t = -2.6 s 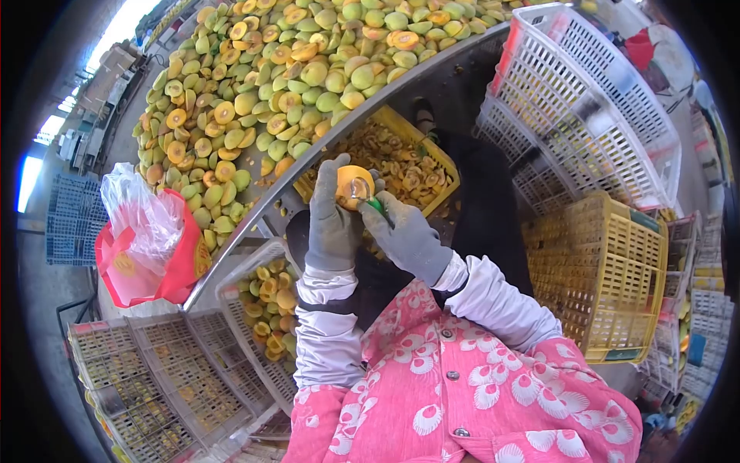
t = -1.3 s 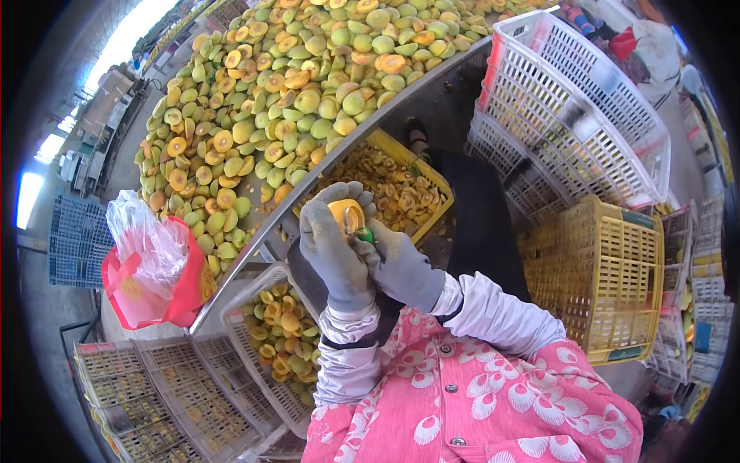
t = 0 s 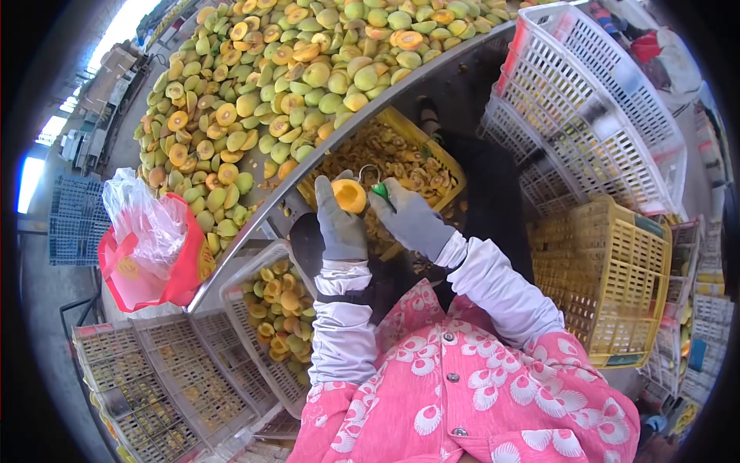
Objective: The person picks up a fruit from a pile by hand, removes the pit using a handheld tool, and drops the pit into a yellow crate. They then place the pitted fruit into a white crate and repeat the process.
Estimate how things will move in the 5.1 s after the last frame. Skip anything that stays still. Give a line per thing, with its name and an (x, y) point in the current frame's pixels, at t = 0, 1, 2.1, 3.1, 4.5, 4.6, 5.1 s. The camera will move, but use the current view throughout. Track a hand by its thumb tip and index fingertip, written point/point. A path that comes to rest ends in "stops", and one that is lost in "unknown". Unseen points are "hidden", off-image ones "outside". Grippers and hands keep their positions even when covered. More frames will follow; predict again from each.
green-handled pitting tool: (378, 189) (413, 197) (368, 208) (376, 191) (391, 203) (404, 201) (357, 172)
yellow peach half: hidden hidden hidden hidden hidden (281, 152) (330, 180)
left hand: (318, 185)/(342, 173) (235, 193)/(215, 194) (322, 173)/(355, 167) (336, 183)/(347, 174) (277, 181)/(262, 171) (287, 153)/(270, 146) (329, 175)/(324, 158)
right hand: (370, 199)/(379, 206) (403, 200)/(410, 203) (363, 213)/(355, 222) (363, 191)/(359, 200) (385, 205)/(392, 206) (393, 204)/(398, 205) (344, 174)/(341, 180)

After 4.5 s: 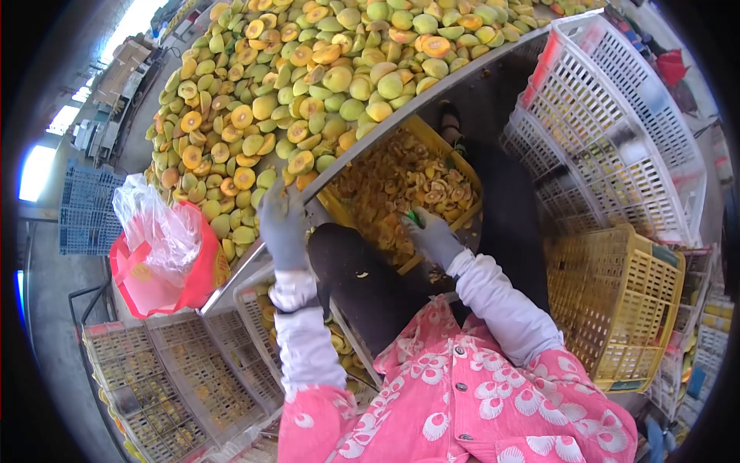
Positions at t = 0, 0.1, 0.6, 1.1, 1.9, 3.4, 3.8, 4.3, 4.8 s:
green-handled pitting tool: (413, 218) (426, 217) (381, 194) (378, 253) (387, 259) (417, 225) (385, 226) (397, 242) (407, 245)
yellow peach half: hidden (300, 161) (353, 202) (354, 243) (388, 239) hidden hidden hidden hidden
yellow-green peach half: hidden hidden hidden hidden hidden (283, 172) (358, 211) (380, 224) (408, 228)
left hand: (296, 195)/(280, 184) (307, 163)/(289, 154) (353, 198)/(347, 177) (312, 239)/(350, 215) (365, 206)/(396, 221) (291, 168)/(280, 169) (350, 200)/(361, 181) (339, 205)/(388, 199) (392, 195)/(429, 212)
right hand: (407, 220)/(413, 220) (415, 220)/(420, 220) (369, 197)/(364, 201) (367, 263)/(375, 247) (383, 260)/(395, 299) (412, 229)/(420, 226) (374, 233)/(385, 234) (388, 250)/(395, 245) (415, 240)/(415, 283)

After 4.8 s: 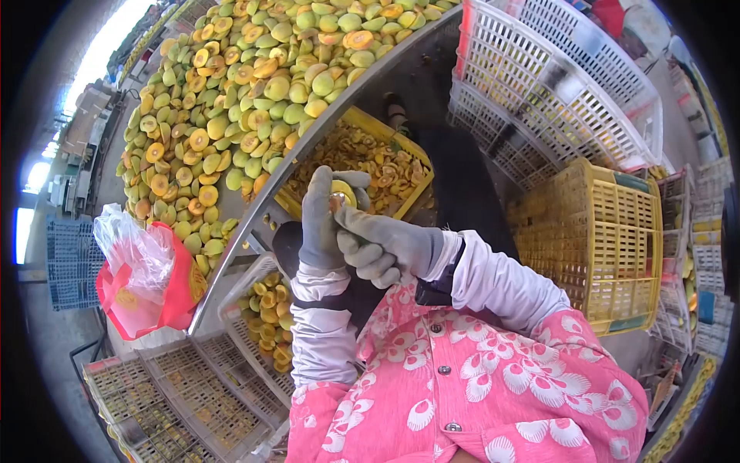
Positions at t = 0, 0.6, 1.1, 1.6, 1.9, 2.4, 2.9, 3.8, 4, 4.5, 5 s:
green-handled pitting tool: (341, 208) (348, 190) (367, 189) (360, 203) (297, 204) (329, 185) (358, 182) hidden hidden hidden (375, 160)
yellow-green peach half: (341, 194) (325, 193) hidden hidden hidden hidden hidden hidden hidden hidden hidden
orange peach half: hidden hidden hidden (226, 191) (271, 189) (306, 169) (352, 149) (374, 145) (378, 149) (353, 152) (313, 160)
left hand: (319, 166)/(360, 178) (294, 182)/(317, 180) (215, 243)/(214, 244) (228, 187)/(213, 181) (263, 179)/(271, 167) (267, 153)/(305, 138) (331, 127)/(353, 127) (367, 112)/(383, 137) (368, 114)/(382, 143) (334, 126)/(355, 133) (294, 151)/(303, 141)
right hand: (348, 203)/(355, 244) (350, 195)/(359, 189) (354, 192)/(358, 198) (356, 205)/(361, 209) (292, 210)/(302, 207) (319, 191)/(335, 189) (345, 185)/(345, 188) (370, 154)/(389, 190) (371, 158)/(378, 194) (350, 168)/(351, 195) (368, 162)/(377, 161)

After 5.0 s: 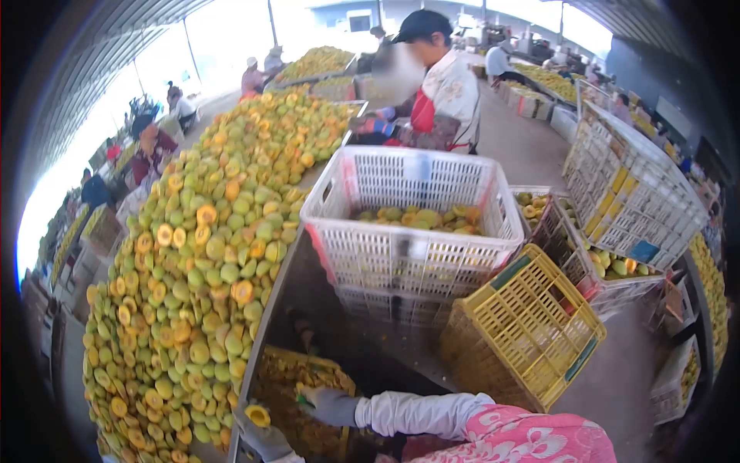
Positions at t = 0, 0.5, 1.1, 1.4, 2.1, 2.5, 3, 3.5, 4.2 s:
green-handled pitting tool: (303, 399) (297, 422) (292, 421) (302, 412) (319, 414) (274, 449) (284, 457) (292, 458) (296, 432)
orange peach half: (258, 414) (271, 422) (281, 436) outside hidden hidden hidden hidden hidden
yellow peach half: hidden hidden hidden hidden hidden (244, 447) (265, 458) (283, 448) (279, 440)
left hand: (241, 413)/(243, 401) (265, 418)/(261, 407) (260, 430)/(268, 427) outside (207, 436)/(194, 421) (224, 448)/(235, 432) outside/(252, 441) (260, 436)/(287, 440) (251, 436)/(270, 426)
right hand: (298, 404)/(305, 398) (295, 427)/(302, 420) (303, 427)/(297, 418) (304, 420)/(306, 414) (315, 422)/(320, 416) (273, 457)/(280, 454) outside/(287, 460) (292, 458)/outside (293, 437)/(304, 434)

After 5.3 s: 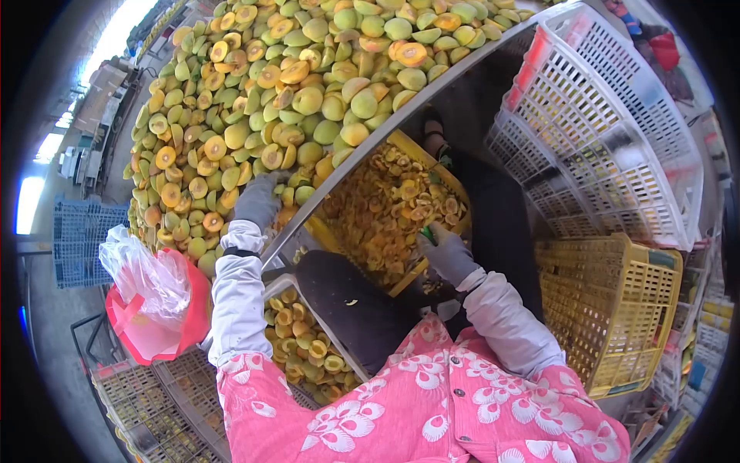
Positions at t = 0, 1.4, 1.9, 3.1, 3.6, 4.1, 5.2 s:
green-handled pitting tool: (427, 234) (392, 271) (391, 287) (408, 254) (410, 221) (420, 230) (396, 266)
yellow peach half: hidden (369, 274) (377, 284) (355, 243) (299, 305) hidden hidden
left hand: (278, 195)/(277, 177) (334, 267)/(369, 235) (343, 280)/(366, 235) (330, 235)/(357, 216) (307, 300)/(297, 291) (274, 166)/(266, 163) (343, 255)/(370, 225)
right hand: (417, 240)/(425, 240) (383, 282)/(387, 273) (382, 293)/(372, 288) (396, 255)/(390, 273) (404, 225)/(414, 221) (412, 232)/(421, 226) (385, 276)/(386, 257)

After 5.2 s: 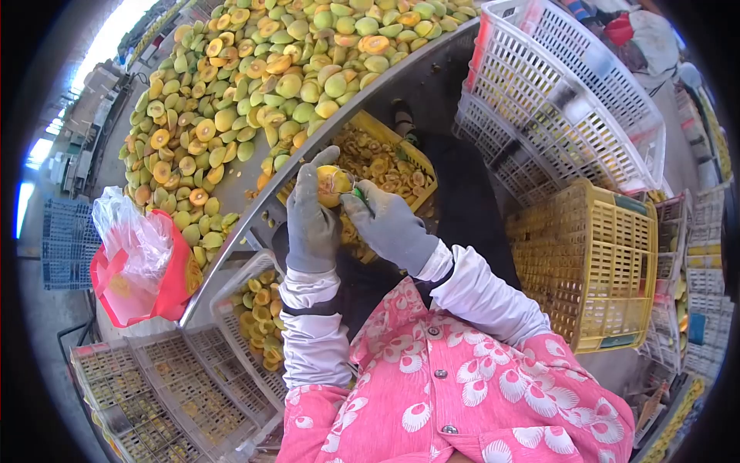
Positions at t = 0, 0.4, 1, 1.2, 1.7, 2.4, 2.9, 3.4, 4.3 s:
green-handled pitting tool: (356, 193) (353, 211) (351, 223) (352, 223) (357, 224) (366, 190) (390, 209) (390, 201) (390, 201)
yellow peach half: (332, 185) (335, 202) (351, 209) (355, 207) (338, 194) (275, 267) hidden hidden hidden
left hand: (307, 169)/(332, 153) (298, 183)/(335, 166) (329, 183)/(363, 188) (337, 180)/(365, 187) (315, 177)/(345, 177) (268, 255)/(266, 252) (281, 83)/(269, 74) (269, 100)/(259, 100) (230, 106)/(212, 98)
right hand: (346, 198)/(349, 191) (343, 213)/(349, 215) (348, 221)/(362, 261) (357, 219)/(375, 261) (362, 202)/(368, 241) (365, 194)/(373, 192) (379, 212)/(387, 216) (379, 200)/(382, 209) (379, 199)/(381, 206)

